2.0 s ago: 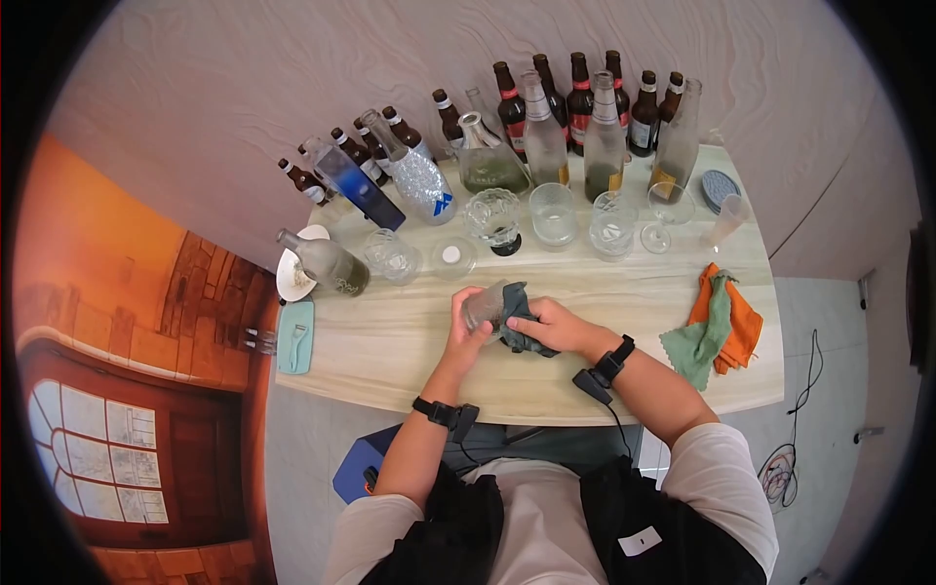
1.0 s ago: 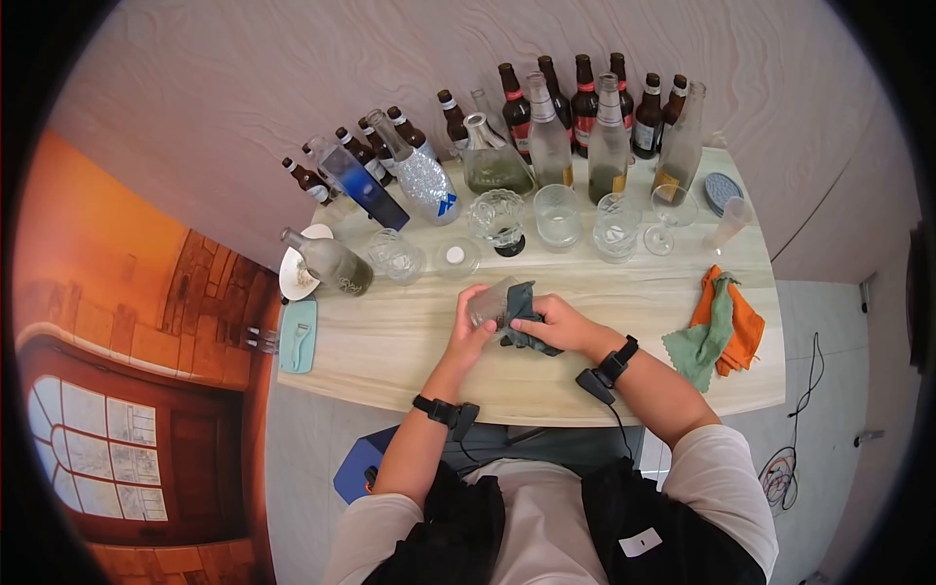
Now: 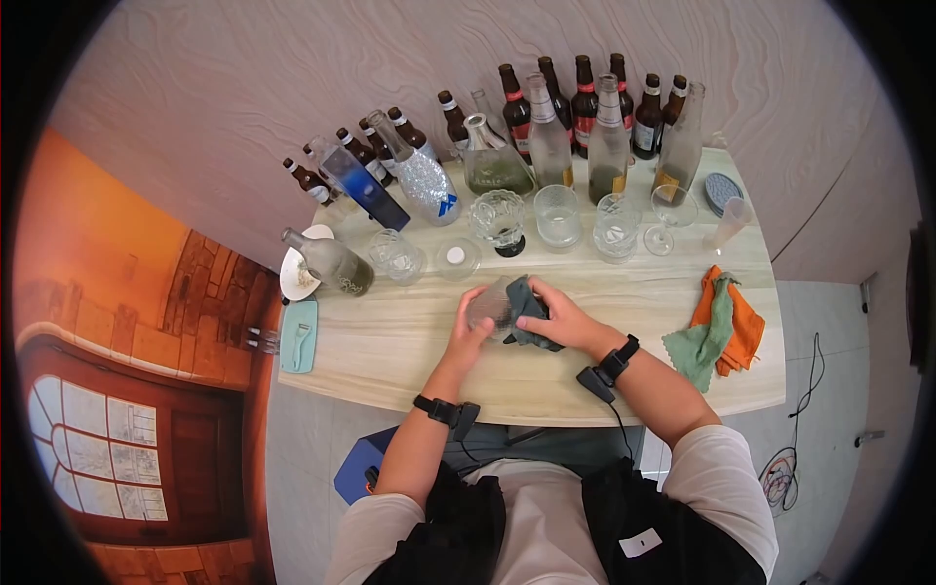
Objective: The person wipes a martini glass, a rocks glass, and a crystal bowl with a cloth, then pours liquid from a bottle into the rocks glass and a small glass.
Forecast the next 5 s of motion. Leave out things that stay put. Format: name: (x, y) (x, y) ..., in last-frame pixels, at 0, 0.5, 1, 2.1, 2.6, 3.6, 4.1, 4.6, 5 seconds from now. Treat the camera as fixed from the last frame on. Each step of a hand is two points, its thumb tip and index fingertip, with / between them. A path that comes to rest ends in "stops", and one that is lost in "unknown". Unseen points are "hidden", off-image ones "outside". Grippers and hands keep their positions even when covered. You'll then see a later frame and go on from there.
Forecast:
dark gray cloth: (528, 314) (523, 286) (536, 280) (553, 282) (529, 296) (534, 332) (529, 325) (535, 333) (532, 323)
left hand: (490, 319)/(485, 287) (475, 309)/(473, 288) (473, 312)/(472, 288) (474, 313)/(473, 288) (472, 311)/(471, 288) (494, 321)/(485, 293) (475, 309)/(483, 285) (499, 330)/(491, 293) (487, 307)/(492, 288)
right hand: (517, 324)/(511, 298) (538, 291)/(524, 266) (549, 275)/(547, 267) (556, 278)/(566, 252) (527, 305)/(528, 283) (514, 346)/(510, 316) (514, 340)/(510, 326) stops

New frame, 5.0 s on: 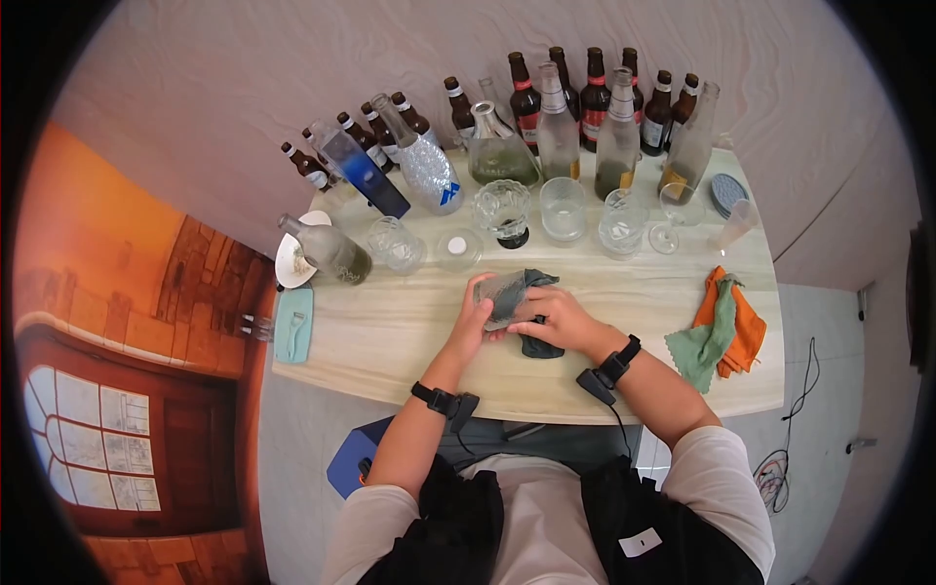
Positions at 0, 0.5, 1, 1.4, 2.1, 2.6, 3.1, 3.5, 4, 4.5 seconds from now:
dark gray cloth: (535, 317) (541, 334) (543, 335) (534, 321) stops
left hand: (489, 300)/(495, 280) (508, 332)/(497, 287) (511, 328)/(497, 287) (478, 303)/(491, 278) (482, 296)/(494, 280) (506, 317)/(495, 281) (508, 321)/(497, 283) (482, 295)/(494, 277) (483, 304)/(491, 276) (509, 321)/(496, 280)

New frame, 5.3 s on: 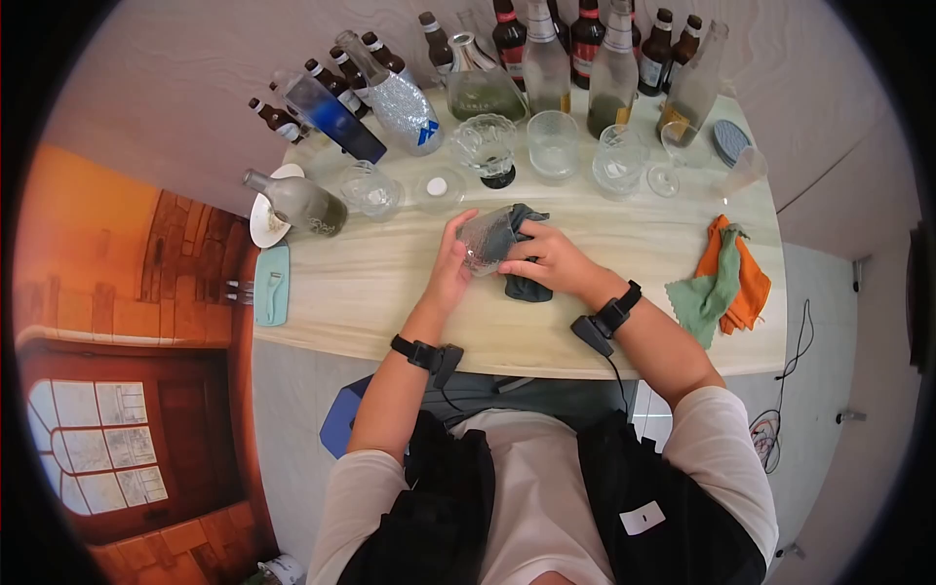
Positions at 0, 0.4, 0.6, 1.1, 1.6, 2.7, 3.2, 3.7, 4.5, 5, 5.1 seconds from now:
frosted textured rocks glass: (486, 237) (488, 241) (486, 239) (486, 235) (489, 239) (487, 241) (485, 238) (486, 247) (461, 230) (415, 186) (414, 182)
dark gray cloth: (522, 257) (525, 260) (522, 258) (522, 257) (527, 257) (527, 254) (525, 253) (529, 248) (538, 228) (529, 240) (529, 240)
left hand: (464, 242)/(474, 214) (497, 269)/(480, 220) (474, 250)/(474, 215) (489, 260)/(471, 212) (496, 265)/(478, 218) (496, 264)/(481, 219) (490, 259)/(477, 217) (503, 275)/(488, 220) (489, 258)/(460, 211) (450, 197)/(404, 172) (452, 192)/(404, 168)
right hand: (505, 272)/(507, 263) (505, 272)/(511, 263) (503, 273)/(508, 265) (505, 268)/(506, 259) (507, 268)/(511, 258) (508, 259)/(514, 252) (507, 259)/(517, 252) (513, 248)/(519, 244) (554, 200)/(536, 210) (528, 218)/(521, 232) (526, 221)/(522, 234)

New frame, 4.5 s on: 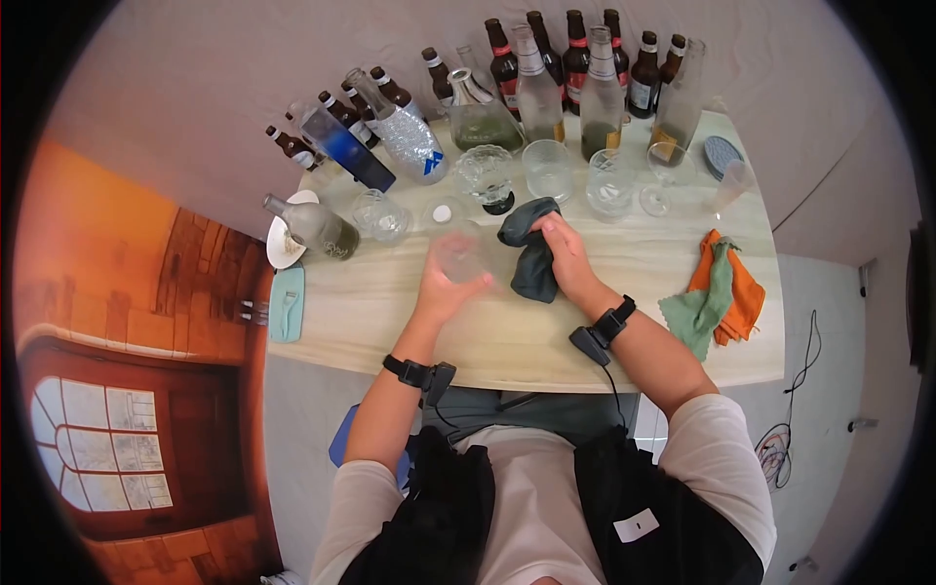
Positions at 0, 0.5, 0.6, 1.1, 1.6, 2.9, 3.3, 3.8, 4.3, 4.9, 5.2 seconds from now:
frosted textured rocks glass: (461, 253) (420, 213) (419, 209) (427, 202) (435, 199) stops
dark gray cloth: (532, 250) (524, 261) (524, 261) (525, 262) (525, 262) (525, 264) (525, 262) (528, 243) (498, 260) (503, 285) (507, 280)
small cut-crystal glass: (380, 215) (380, 215) (380, 215) (380, 215) (380, 215) (378, 216) (385, 229) (467, 264) (470, 253) (490, 251) (493, 250)
left hand: (489, 279)/(462, 236) (453, 223)/(411, 200) (455, 218)/(411, 196) (457, 212)/(415, 193) (464, 223)/(432, 197) (398, 216)/(366, 215) (389, 238)/(369, 223) (454, 264)/(453, 237) (454, 243)/(459, 227) (485, 257)/(483, 237) (461, 249)/(481, 231)
right hand: (546, 224)/(530, 234) (523, 241)/(518, 255) (521, 244)/(518, 257) (520, 244)/(518, 258) (522, 245)/(518, 259) (520, 246)/(518, 262) (521, 244)/(517, 261) (550, 225)/(533, 205) (518, 274)/(496, 231) (507, 297)/(507, 276) (511, 291)/(502, 276)

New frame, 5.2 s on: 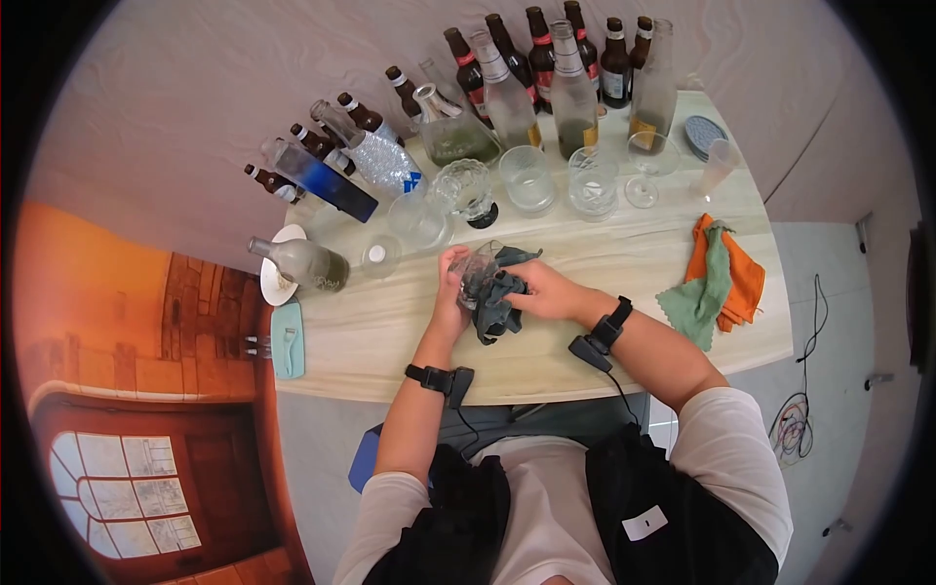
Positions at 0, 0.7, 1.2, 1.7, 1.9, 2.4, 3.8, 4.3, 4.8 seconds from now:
left hand: (447, 271)/(467, 248) (475, 282)/(466, 249) (481, 281)/(467, 247) (457, 263)/(471, 242) (476, 281)/(468, 246) (459, 266)/(470, 239) (460, 267)/(472, 242) (450, 268)/(471, 237) (489, 288)/(469, 241)
right hand: (504, 305)/(493, 291) (507, 301)/(492, 289) (508, 295)/(493, 279) (516, 292)/(495, 275) (510, 291)/(493, 279) (512, 291)/(494, 274) (510, 289)/(500, 274) (508, 286)/(501, 272) (508, 276)/(502, 270)

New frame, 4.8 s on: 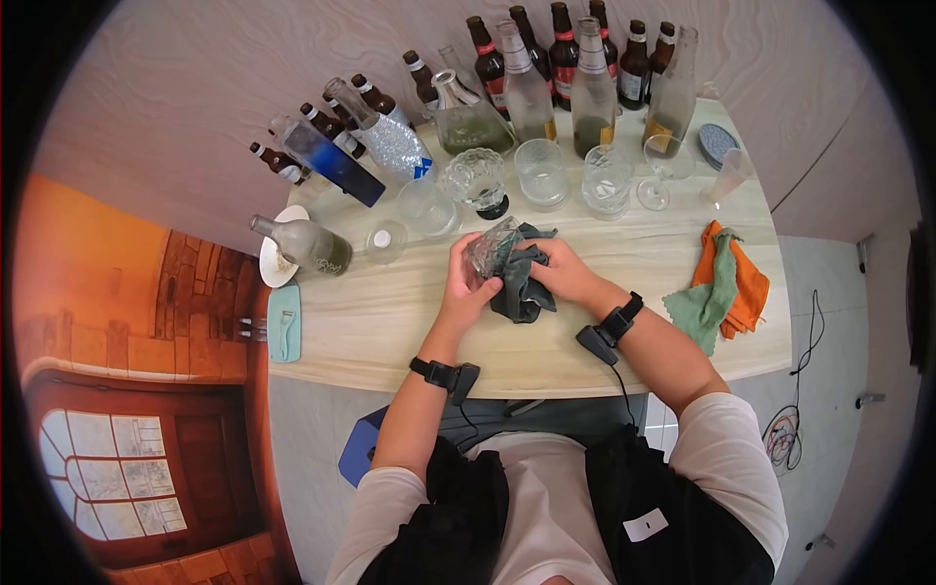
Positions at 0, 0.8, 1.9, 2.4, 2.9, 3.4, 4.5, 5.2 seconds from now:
left hand: (500, 280)/(480, 231) (487, 271)/(478, 233) (468, 258)/(479, 228) (464, 258)/(478, 224) (502, 278)/(479, 228) (500, 276)/(478, 229) (463, 255)/(480, 224) (471, 257)/(479, 227)

